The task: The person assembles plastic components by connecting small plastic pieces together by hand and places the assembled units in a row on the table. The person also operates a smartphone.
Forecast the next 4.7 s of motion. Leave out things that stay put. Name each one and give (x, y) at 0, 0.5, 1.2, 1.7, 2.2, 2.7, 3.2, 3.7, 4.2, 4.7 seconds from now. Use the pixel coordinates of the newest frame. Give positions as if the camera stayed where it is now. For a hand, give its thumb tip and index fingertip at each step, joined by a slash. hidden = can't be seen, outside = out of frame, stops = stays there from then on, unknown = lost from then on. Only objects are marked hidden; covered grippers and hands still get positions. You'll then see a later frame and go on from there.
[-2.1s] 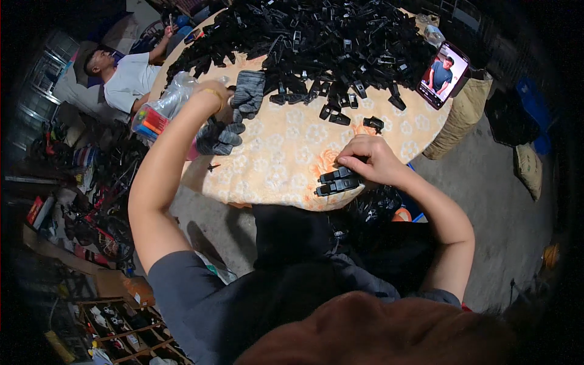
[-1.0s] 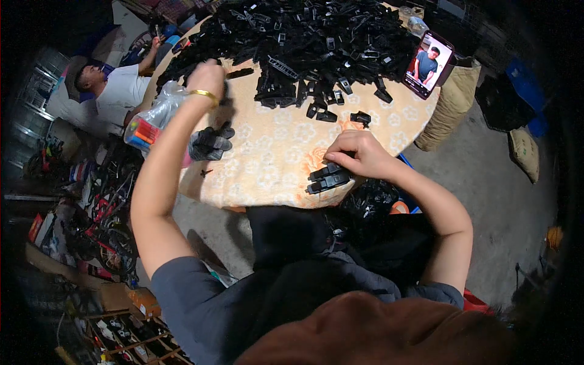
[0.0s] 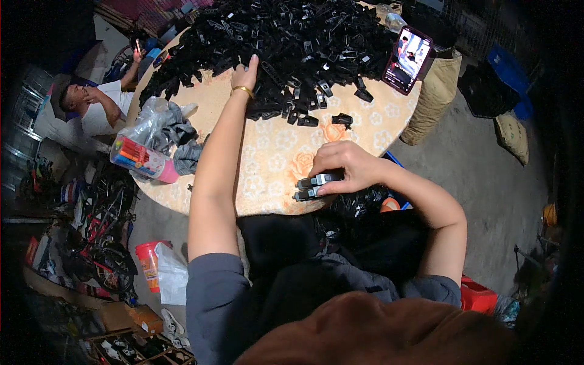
long black plastic clip: hidden hidden (297, 115) (292, 121) (316, 155) (319, 152) (322, 156) (320, 176) stops
long black plastic clip: hidden hidden hidden hidden (288, 121) (288, 121) (288, 121) (293, 121) (313, 148) (320, 147)
small black plastic cap: hidden hidden (331, 134) (325, 160) (341, 140) (339, 145) (328, 155) hidden hidden hidden
small black plastic cap: hidden hidden hidden hidden hidden (330, 128) (330, 128) (331, 128) (327, 144) (328, 146)
left hand: (255, 55)/(243, 65) (286, 83)/(272, 71) (285, 132)/(293, 113) (299, 136)/(302, 110) (310, 161)/(301, 148) (310, 160)/(305, 149) (315, 166)/(310, 155) (288, 125)/(284, 117) (313, 156)/(312, 146) (308, 154)/(303, 145)
right hand: (322, 191)/(316, 174) (354, 138)/(353, 124) (346, 119)/(346, 111) (326, 157)/(321, 147) (340, 151)/(339, 136) (344, 154)/(338, 137) (330, 165)/(327, 147) (334, 135)/(333, 123) (330, 148)/(328, 135) (333, 158)/(333, 145)

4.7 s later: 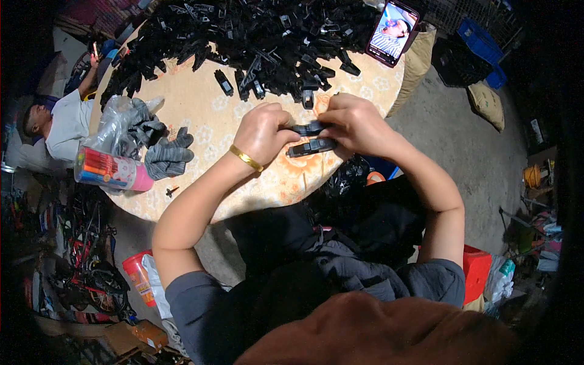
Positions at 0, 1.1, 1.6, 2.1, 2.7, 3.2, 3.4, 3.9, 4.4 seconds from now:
long black plastic clip: (307, 129) (319, 145) stops
long black plastic clip: hidden (303, 118) (298, 118) (300, 128) (294, 133) stops
long black plastic clip: hidden (243, 86) (243, 86) (243, 86) (241, 83) (240, 81) (234, 79) (289, 116) (301, 128)
small black plastic cap: (308, 99) (319, 103) (315, 115) hidden hidden hidden hidden hidden hidden
small black plastic cap: hidden hidden hidden hidden (308, 91) (308, 98) (316, 98) (308, 112) hidden
left hand: (295, 137)/(288, 128) (287, 119)/(293, 113) (286, 124)/(284, 115) (292, 130)/(291, 124) (249, 92)/(236, 84) (237, 91)/(231, 83) (231, 83)/(227, 75) (281, 122)/(278, 111) (290, 128)/(285, 121)
right hand: (323, 138)/(322, 124) (323, 96)/(316, 97) (325, 121)/(323, 110) (313, 123)/(313, 112) (314, 96)/(310, 85) (312, 106)/(309, 93) (324, 104)/(322, 90) (319, 121)/(314, 108) (309, 127)/(309, 118)

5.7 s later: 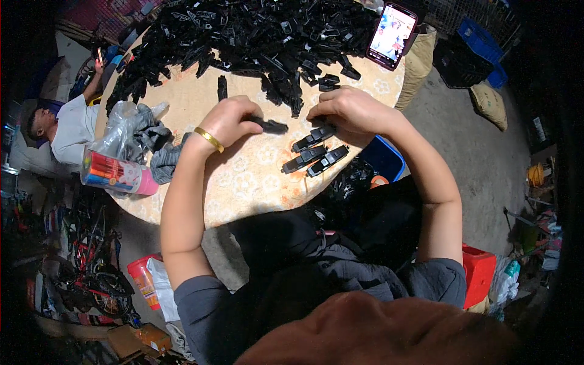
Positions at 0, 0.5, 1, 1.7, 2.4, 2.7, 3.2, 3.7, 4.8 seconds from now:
long black plastic clip: (268, 126) (296, 128) (310, 157) stops
long black plastic clip: hidden hidden hidden (290, 109) (296, 130) (301, 131) (305, 142) stops
long black plastic clip: hidden hidden hidden hidden (273, 89) (273, 89) (272, 89) (264, 92) (296, 123)
small black plastic cap: hidden hidden hidden (329, 99) (318, 120) (315, 127) hidden hidden hidden
left hand: (260, 130)/(256, 119) (295, 137)/(287, 128) (301, 141)/(304, 125) (289, 108)/(297, 97) (294, 138)/(289, 125) (296, 139)/(290, 130) (283, 99)/(269, 82) (256, 97)/(255, 89) (293, 128)/(286, 121)
right hand: (329, 121)/(312, 116) (326, 130)/(320, 117) (313, 122)/(317, 117) (331, 106)/(327, 93) (326, 127)/(322, 112) (322, 137)/(317, 123) (336, 82)/(323, 67) (334, 88)/(323, 77) (313, 127)/(310, 116)

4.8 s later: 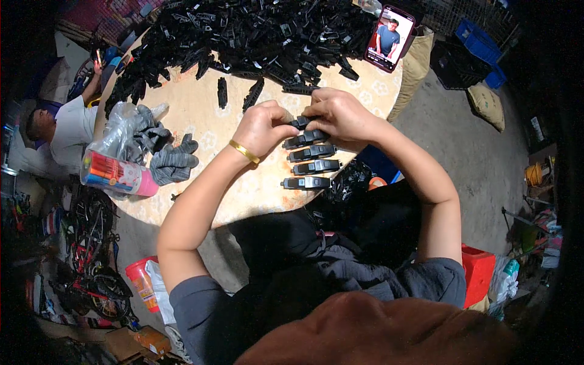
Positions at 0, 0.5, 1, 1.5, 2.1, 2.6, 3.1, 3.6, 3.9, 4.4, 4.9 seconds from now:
long black plastic clip: (297, 123) (305, 145) stops
long black plastic clip: (253, 94) (263, 94) (277, 117) (266, 108) (292, 119) (303, 132) stops
long black plastic clip: (222, 92) (222, 92) (222, 92) (222, 92) (222, 92) (222, 92) (259, 103) (297, 121) (296, 120) (293, 115) (294, 115)
small black plastic cap: (349, 73) (346, 74) (310, 115) (312, 122) (308, 115) hidden hidden hidden hidden hidden hidden
small black plastic cap: hidden hidden hidden hidden hidden hidden hidden hidden hidden (319, 68) (312, 109)
left hand: (292, 129)/(286, 122) (266, 104)/(258, 96) (266, 112)/(283, 102) (259, 112)/(261, 101) (286, 126)/(280, 119) (275, 106)/(260, 99) (254, 109)/(251, 101) (289, 126)/(292, 116) (288, 127)/(287, 114) (288, 124)/(283, 114) (287, 125)/(282, 117)
right hand: (313, 128)/(309, 117) (346, 77)/(343, 69) (314, 115)/(313, 108) (318, 129)/(313, 115) (319, 122)/(315, 110) (315, 98)/(315, 94) (344, 66)/(344, 57) (312, 77)/(308, 61) (305, 85)/(306, 72) (323, 76)/(316, 61) (323, 115)/(317, 102)

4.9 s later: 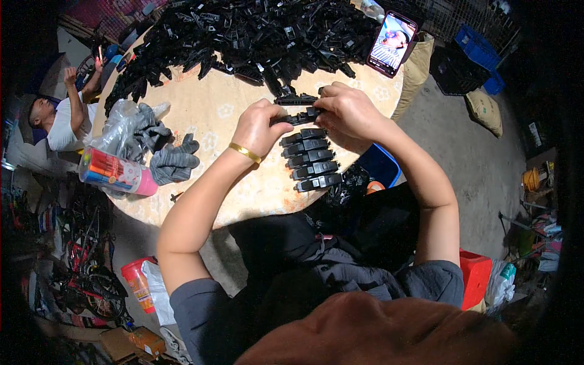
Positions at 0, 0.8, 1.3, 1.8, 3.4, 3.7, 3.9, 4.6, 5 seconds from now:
right hand: (324, 118)/(319, 106) (386, 71)/(401, 67) (384, 64)/(390, 66) (397, 52)/(407, 47) (388, 58)/(395, 45) (391, 53)/(400, 41) (397, 56)/(405, 44) (400, 58)/(403, 52) (398, 59)/(399, 48)

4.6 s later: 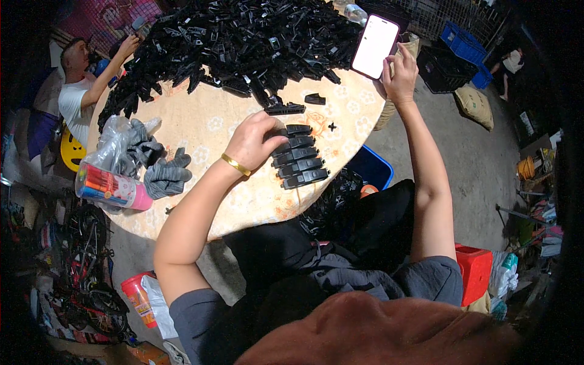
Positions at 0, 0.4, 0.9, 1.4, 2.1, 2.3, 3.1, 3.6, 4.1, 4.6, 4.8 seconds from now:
right hand: (384, 61)/(387, 55) (382, 62)/(383, 51) (376, 60)/(380, 44) (377, 58)/(384, 42) (375, 54)/(382, 38) (377, 53)/(385, 38) (381, 55)/(383, 42) (378, 55)/(385, 39) (382, 59)/(392, 48) (376, 66)/(386, 45) (376, 65)/(387, 44)

